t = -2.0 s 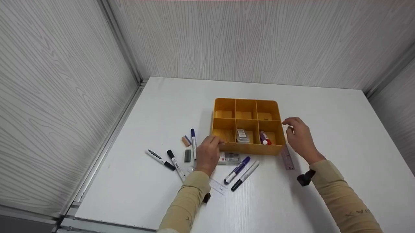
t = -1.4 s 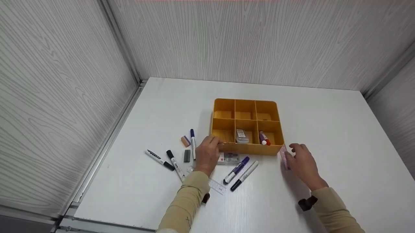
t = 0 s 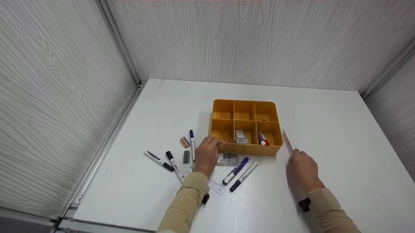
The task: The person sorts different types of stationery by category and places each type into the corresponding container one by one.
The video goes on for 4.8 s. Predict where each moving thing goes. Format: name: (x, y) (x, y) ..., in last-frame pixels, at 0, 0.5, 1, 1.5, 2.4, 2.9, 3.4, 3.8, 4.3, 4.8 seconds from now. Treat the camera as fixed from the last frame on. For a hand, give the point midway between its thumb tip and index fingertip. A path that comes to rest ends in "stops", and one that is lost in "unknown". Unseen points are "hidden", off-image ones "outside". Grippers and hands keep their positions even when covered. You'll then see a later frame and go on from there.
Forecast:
pink transparent ruler: (288, 143) (291, 143) (294, 131) (280, 125) (242, 133) (227, 137) (221, 140) (219, 138) (222, 134) (222, 135)
right hand: (290, 155) (298, 152) (299, 142) (291, 134) (253, 134) (235, 136) (222, 141) stops

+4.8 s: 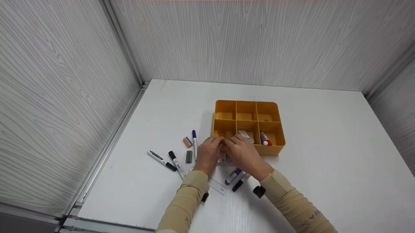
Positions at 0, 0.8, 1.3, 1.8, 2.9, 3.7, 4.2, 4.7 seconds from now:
white marker with black cap: (245, 178) (245, 178) (245, 178) (245, 178) (250, 174) (263, 165) (271, 141) hidden
left hand: (221, 138) (222, 139) (221, 138) (226, 144) (237, 176) (250, 168) (258, 143) unknown
right hand: (222, 141) (275, 139) (277, 141) stops

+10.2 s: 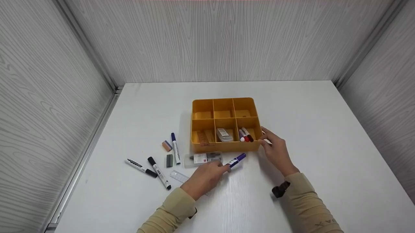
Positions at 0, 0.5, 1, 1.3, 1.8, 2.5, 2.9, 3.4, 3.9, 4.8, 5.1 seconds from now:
purple marker with purple and white barrel: (232, 163) (246, 148) (252, 136) (255, 132) (255, 135) (257, 137) (256, 137) (253, 134) stops
left hand: (224, 169) (241, 158) (253, 144) (257, 137) (256, 134) (252, 134) (252, 134) (239, 127) (208, 127) (190, 156) (191, 156)

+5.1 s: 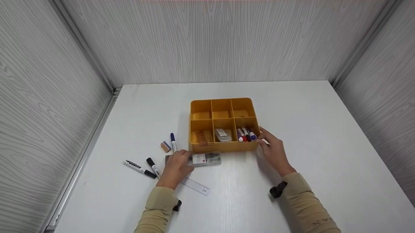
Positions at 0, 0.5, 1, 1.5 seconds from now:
clear plastic compass case: (202, 159) (208, 162) (217, 170) hidden
left hand: (190, 157) (194, 159) (204, 166) unknown

